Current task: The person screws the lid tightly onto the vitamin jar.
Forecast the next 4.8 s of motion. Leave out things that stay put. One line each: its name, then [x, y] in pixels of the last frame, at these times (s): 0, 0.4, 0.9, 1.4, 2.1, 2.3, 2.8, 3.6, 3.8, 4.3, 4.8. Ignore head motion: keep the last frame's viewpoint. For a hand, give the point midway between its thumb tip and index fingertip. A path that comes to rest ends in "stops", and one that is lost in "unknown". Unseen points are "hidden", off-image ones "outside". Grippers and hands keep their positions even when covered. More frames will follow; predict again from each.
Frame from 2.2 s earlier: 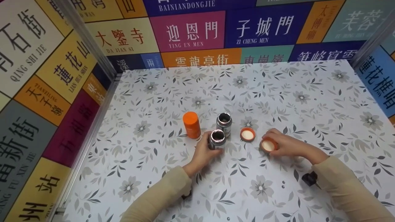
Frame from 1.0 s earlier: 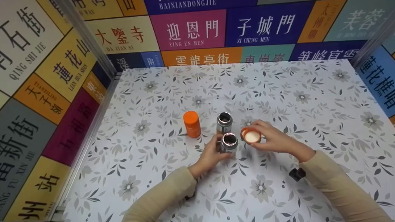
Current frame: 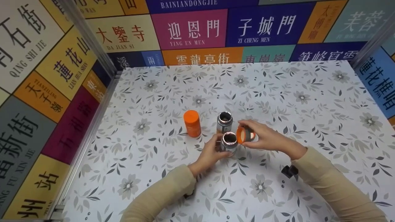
gray lid with orange inside: [244, 134] [235, 135] stops
right hand: [244, 131] [238, 134] [233, 136] [231, 135] [230, 133] [234, 133] [243, 131] [237, 132] [237, 132] [245, 133] [242, 130]

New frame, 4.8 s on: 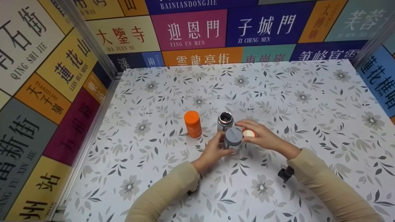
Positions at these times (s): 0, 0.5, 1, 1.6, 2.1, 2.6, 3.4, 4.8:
right hand: [243, 130] [238, 132] [236, 133] [239, 133] [236, 132] [235, 134] [239, 132] [239, 132]

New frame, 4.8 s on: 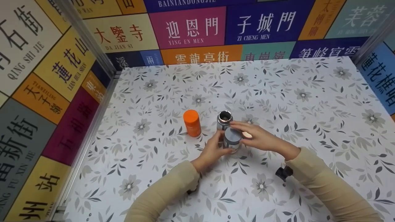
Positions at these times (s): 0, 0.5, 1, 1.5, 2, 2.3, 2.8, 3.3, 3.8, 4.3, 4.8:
silver vitamin jar: [231, 146] [231, 145] [230, 145] [229, 144] [229, 144] [229, 144] [231, 146] [226, 148] [224, 149] [221, 146] [218, 136]
silver vitamin jar: [225, 120] [225, 120] [225, 120] [225, 120] [225, 120] [225, 120] [225, 120] [225, 121] [225, 121] [231, 123] [235, 131]
gray lid with orange inside: [233, 135] [234, 134] [233, 134] [233, 134] [233, 134] [233, 134] [233, 135] [227, 138] [225, 139] [221, 135] [218, 126]
left hand: [235, 139] [235, 139] [236, 139] [236, 140] [236, 140] [236, 139] [235, 140] [231, 142] [228, 141] [225, 138] [221, 130]
right hand: [239, 131] [236, 131] [235, 133] [236, 133] [235, 132] [235, 132] [237, 116] [230, 115] [229, 117] [235, 119] [240, 125]

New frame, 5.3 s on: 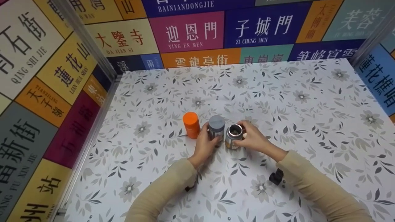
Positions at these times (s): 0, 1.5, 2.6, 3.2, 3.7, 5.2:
left hand: [219, 126] [226, 141] [235, 134] [239, 136] [240, 136] [244, 140]
right hand: [239, 131] [252, 131] [252, 135] [252, 135] [253, 135] [255, 128]

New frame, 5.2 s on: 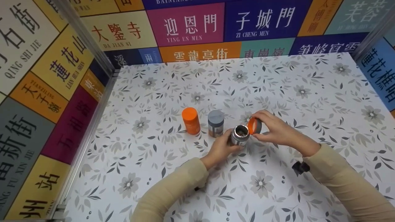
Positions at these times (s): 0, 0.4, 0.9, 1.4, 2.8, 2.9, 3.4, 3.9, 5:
gray lid with orange inside: [255, 126] [245, 131] stops
right hand: [255, 124] [246, 129] [244, 131] [242, 131] [240, 124] [242, 126] [247, 128] stops

